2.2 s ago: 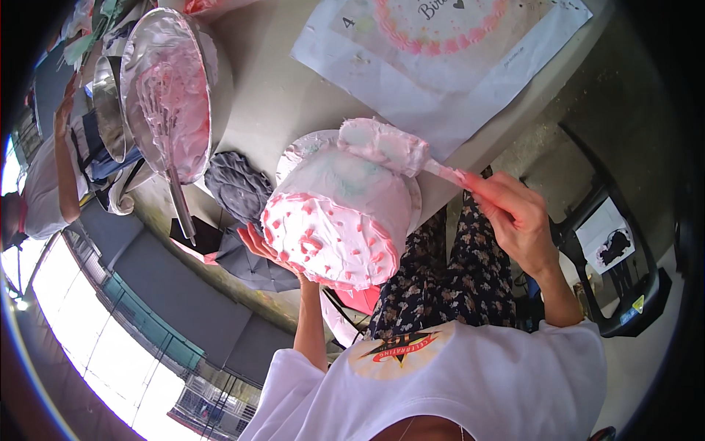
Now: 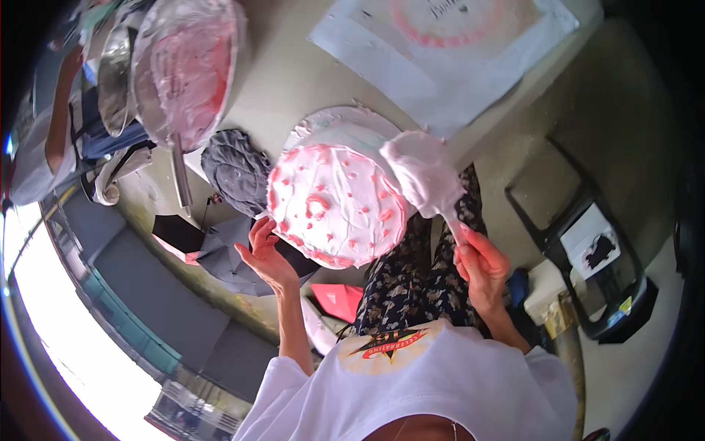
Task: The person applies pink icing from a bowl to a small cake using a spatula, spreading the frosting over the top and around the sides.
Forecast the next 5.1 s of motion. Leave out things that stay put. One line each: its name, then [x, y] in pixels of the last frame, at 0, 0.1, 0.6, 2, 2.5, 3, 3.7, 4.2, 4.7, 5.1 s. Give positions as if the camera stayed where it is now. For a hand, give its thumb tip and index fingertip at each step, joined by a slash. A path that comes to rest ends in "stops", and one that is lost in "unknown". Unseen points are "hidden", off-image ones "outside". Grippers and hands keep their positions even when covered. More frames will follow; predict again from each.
white icing spatula: [434, 194] [460, 165] [244, 36] [229, 26] [212, 28] [174, 33] [180, 32] [452, 110] [445, 154] [443, 156]
metal whisk: [176, 127] [176, 127] [164, 114] [169, 119] [176, 118] [172, 104] [166, 132] stops
left hand: [233, 246]/[268, 226] [216, 250]/[237, 222] [187, 163]/[179, 151] [191, 166]/[190, 150] [215, 169]/[185, 155] [220, 155]/[183, 143] [77, 98]/[74, 91] [164, 256]/[158, 222] [239, 150]/[251, 138] [229, 148]/[254, 147]
right hand: [458, 249]/[459, 225] [480, 233]/[481, 204] [340, 48]/[315, 20] [288, 23]/[285, 9] [249, 20]/[246, 11] [202, 6]/outside [246, 9]/outside [473, 185]/[466, 176] [449, 211]/[449, 209] [444, 213]/[442, 211]

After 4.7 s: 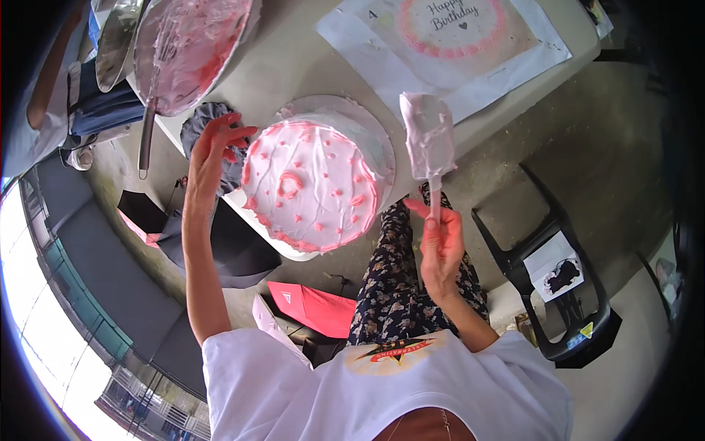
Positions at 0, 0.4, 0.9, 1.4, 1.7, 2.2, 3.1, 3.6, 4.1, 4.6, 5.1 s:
white icing spatula: [433, 162] [430, 163] [420, 134] [354, 88] [392, 130] [387, 146] [395, 153] [397, 155] [395, 156] [428, 90] outside
pink frosted cake on foil board: [317, 178] [315, 178] [317, 176] [311, 182] [308, 186] [306, 188] [310, 190] [312, 188] [312, 188] [313, 182] [313, 182]
left hand: [223, 126]/[237, 117] [213, 122]/[237, 127] [209, 131]/[236, 140] [208, 202]/[237, 199] [212, 220]/[237, 204] [211, 220]/[239, 211] [212, 219]/[240, 211] [214, 219]/[243, 211] [215, 218]/[243, 211] [193, 225]/[213, 217] [161, 125]/[152, 112]
right hand: [430, 218]/[429, 216] [424, 219]/[421, 219] [424, 198]/[420, 197] [404, 146]/[404, 140] [438, 180]/[433, 151] [435, 194]/[427, 166] [440, 198]/[434, 174] [442, 206]/[434, 182] [443, 210]/[435, 184] [471, 160]/[467, 127] outside

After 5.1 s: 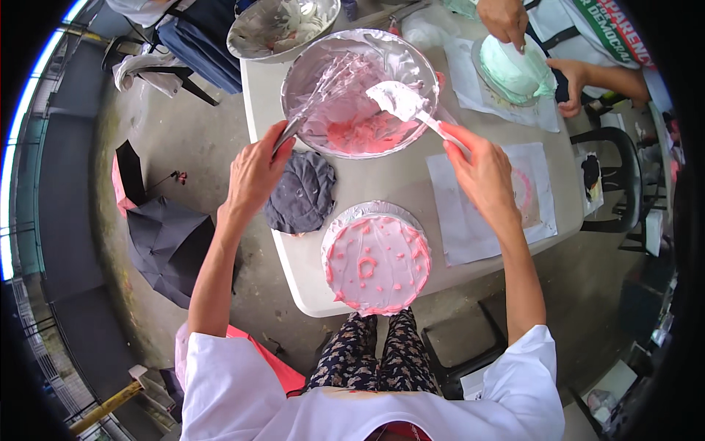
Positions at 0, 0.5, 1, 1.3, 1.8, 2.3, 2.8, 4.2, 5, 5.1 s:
white icing spatula: [414, 110] [383, 94] [376, 81] [399, 59] [460, 248] [416, 267] [396, 281] [433, 266] [409, 277] [411, 282]
pink frosted cake on foil board: [376, 259] [376, 259] [376, 259] [376, 259] [376, 259] [353, 254] [350, 258] stops
left hand: [290, 142]/[285, 124] [292, 159]/[285, 138] [294, 170]/[292, 141] [292, 153]/[289, 130] [253, 229]/[273, 223] [250, 231]/[266, 224] [232, 233]/[253, 230] [220, 233]/[247, 231] [226, 250]/[252, 250] [228, 246]/[253, 247]
right hand: [452, 145]/[447, 128] [415, 121]/[413, 108] [403, 96]/[401, 84] [452, 94]/[449, 79] [465, 296]/[475, 279] [419, 312]/[430, 296] [413, 325]/[422, 303] [443, 312]/[454, 292] [425, 321]/[428, 302] [430, 325]/[434, 304]

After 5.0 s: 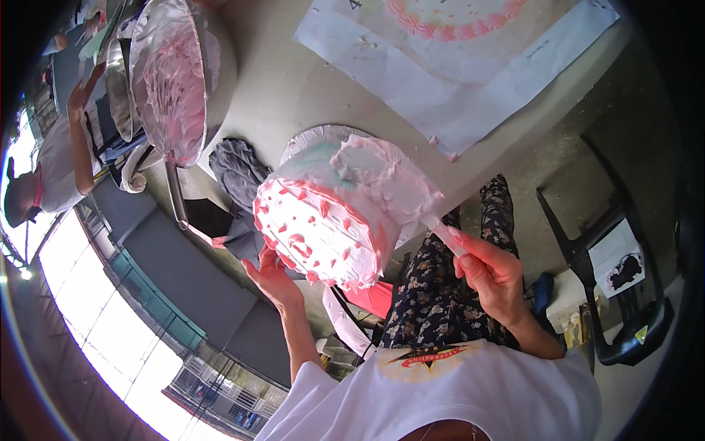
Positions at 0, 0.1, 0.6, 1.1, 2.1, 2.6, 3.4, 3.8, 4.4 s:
white icing spatula: [409, 202] [409, 213] [441, 165] [425, 131] [401, 153] [394, 172] [431, 191] [433, 203] [448, 212]
pink frosted cake on foil board: [334, 213] [335, 211] [341, 210] [330, 210] [329, 212] [329, 214] [334, 215] [339, 213] [350, 212]
left hand: [243, 262]/[270, 241] [239, 260]/[268, 240] [216, 227]/[254, 204] [223, 221]/[258, 198] [249, 250]/[275, 226] [249, 252]/[275, 228] [251, 250]/[275, 227] [258, 251]/[279, 227] [263, 249]/[289, 225]
right hand: [463, 260]/[454, 231] [469, 268]/[460, 237] [460, 239]/[447, 224] [456, 211]/[439, 198] [473, 207]/[459, 181] [466, 224]/[449, 200] [470, 253]/[464, 229] [469, 266]/[463, 241] [482, 272]/[475, 249]

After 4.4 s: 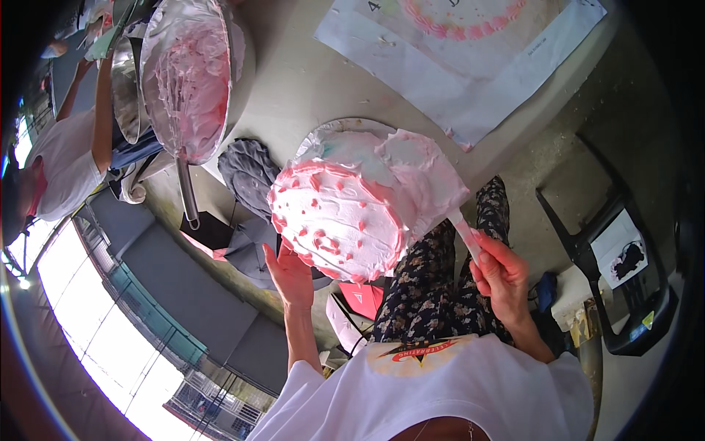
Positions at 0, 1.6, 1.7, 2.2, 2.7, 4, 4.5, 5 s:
white icing spatula: [443, 201] [189, 49] [186, 39] [170, 38] [156, 34] [193, 58] [182, 69] [182, 63]
metal whisk: [181, 146] [168, 139] [163, 143] [168, 128] [173, 130] [168, 146] [174, 136] [194, 114]
left hand: [264, 248]/[290, 226] [210, 184]/[186, 171] [209, 188]/[182, 176] [221, 195]/[175, 182] [212, 182]/[177, 168] [208, 200]/[182, 187] [212, 197]/[182, 182] [230, 191]/[190, 176]
right hand: [480, 258]/[471, 235] [227, 26]/[221, 16] [225, 16]/[216, 8] [189, 21]/[186, 14] outside [223, 34]/[235, 50] [216, 43]/[227, 56] [199, 48]/[217, 57]

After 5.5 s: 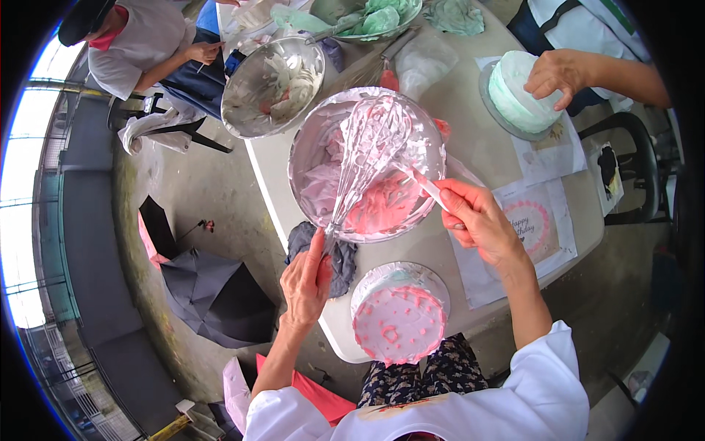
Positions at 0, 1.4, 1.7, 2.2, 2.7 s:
white icing spatula: [401, 164] [429, 134] [436, 151] [471, 190] [428, 158]
metal whisk: [349, 190] [321, 187] stops
left hand: [326, 257]/[319, 231] [305, 236]/[288, 206] [256, 288]/[215, 273] [343, 263]/[316, 238] [347, 261]/[325, 242]
right hand: [445, 191]/[430, 191] [494, 192]/[483, 168] [486, 204]/[478, 181] [517, 247]/[511, 227] [476, 160]/[465, 150]

